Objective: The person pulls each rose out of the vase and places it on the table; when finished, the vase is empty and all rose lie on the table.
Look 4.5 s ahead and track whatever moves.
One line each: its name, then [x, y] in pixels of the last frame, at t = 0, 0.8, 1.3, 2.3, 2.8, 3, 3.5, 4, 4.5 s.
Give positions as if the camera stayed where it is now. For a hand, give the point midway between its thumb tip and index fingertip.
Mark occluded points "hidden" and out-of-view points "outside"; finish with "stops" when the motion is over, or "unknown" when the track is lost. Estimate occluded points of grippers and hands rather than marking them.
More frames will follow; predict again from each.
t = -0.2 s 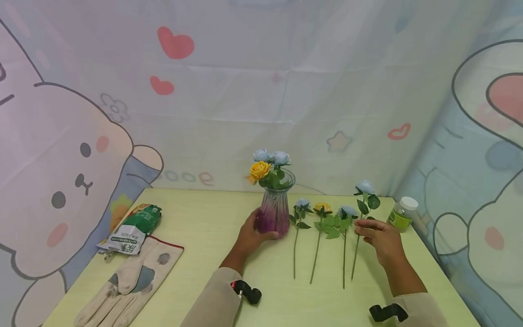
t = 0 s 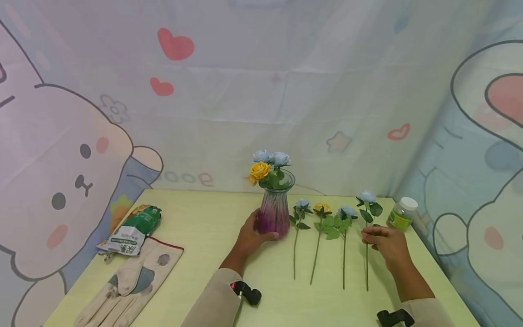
light blue rose: [367, 197] [368, 215] stops
right hand: [353, 227] [357, 238] [353, 238] [348, 218] [321, 202] [311, 195] [295, 177] [282, 169] [276, 169]

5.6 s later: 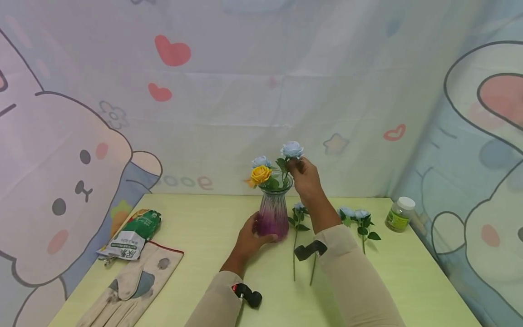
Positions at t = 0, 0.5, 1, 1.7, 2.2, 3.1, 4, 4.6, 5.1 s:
light blue rose: [292, 150] [310, 145] [314, 141] [321, 142] [343, 144] [384, 170] [382, 170] [383, 193] [384, 201]
right hand: [286, 161] [297, 155] [289, 174] [288, 173] [300, 168] [335, 175] [357, 200] [368, 225] [376, 233]

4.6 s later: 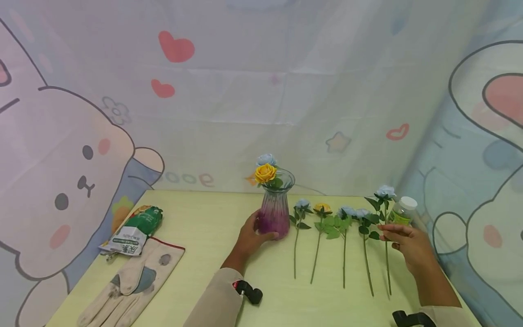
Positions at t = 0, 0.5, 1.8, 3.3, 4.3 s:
light blue rose: [386, 193] [386, 201] [385, 218] stops
right hand: [369, 224] [377, 232] [377, 245] [385, 233] [312, 221]

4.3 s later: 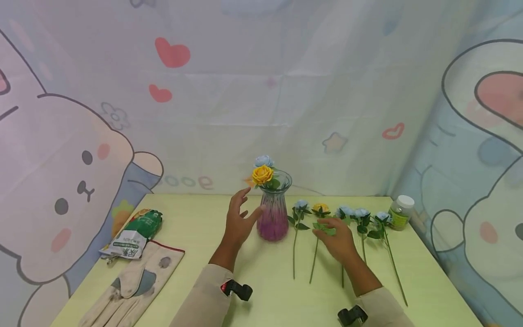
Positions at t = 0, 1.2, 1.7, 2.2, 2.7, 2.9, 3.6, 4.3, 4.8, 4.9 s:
yellow rose: [262, 175] [262, 175] [262, 174] [265, 174] [264, 163] [261, 160] [253, 151] [241, 160] [223, 162] [221, 163]
left hand: [256, 194] [263, 182] [264, 182] [266, 179] [264, 179] [264, 177] [267, 175] [259, 171] [245, 168] [244, 168]
right hand: [311, 221] [285, 220] stops

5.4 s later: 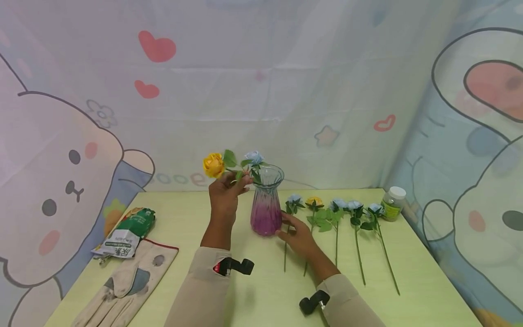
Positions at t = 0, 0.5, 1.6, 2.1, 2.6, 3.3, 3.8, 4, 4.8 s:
yellow rose: [214, 164] [213, 155] [187, 154] [173, 157] [151, 151] [172, 140] [216, 168] [226, 176] [237, 191]
left hand: [246, 174] [244, 173] [237, 170] [229, 167] [214, 164] [215, 174] [230, 204] [235, 213] [242, 225]

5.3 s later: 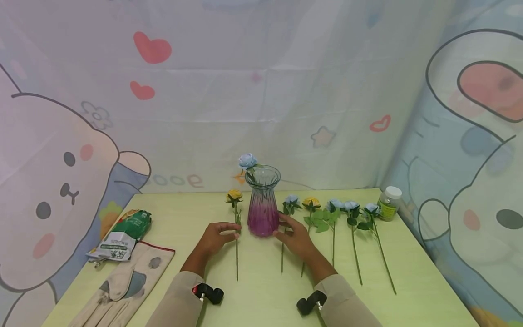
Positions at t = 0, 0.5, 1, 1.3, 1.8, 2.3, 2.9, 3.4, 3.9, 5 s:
light blue rose: [247, 160] [247, 160] [247, 160] [247, 160] [247, 160] [247, 160] [248, 161] [248, 161] [246, 161] [224, 151]
left hand: [239, 228] [241, 230] [240, 227] [237, 214] [240, 189] [249, 176] [248, 171] [251, 169] [250, 168] [237, 158]

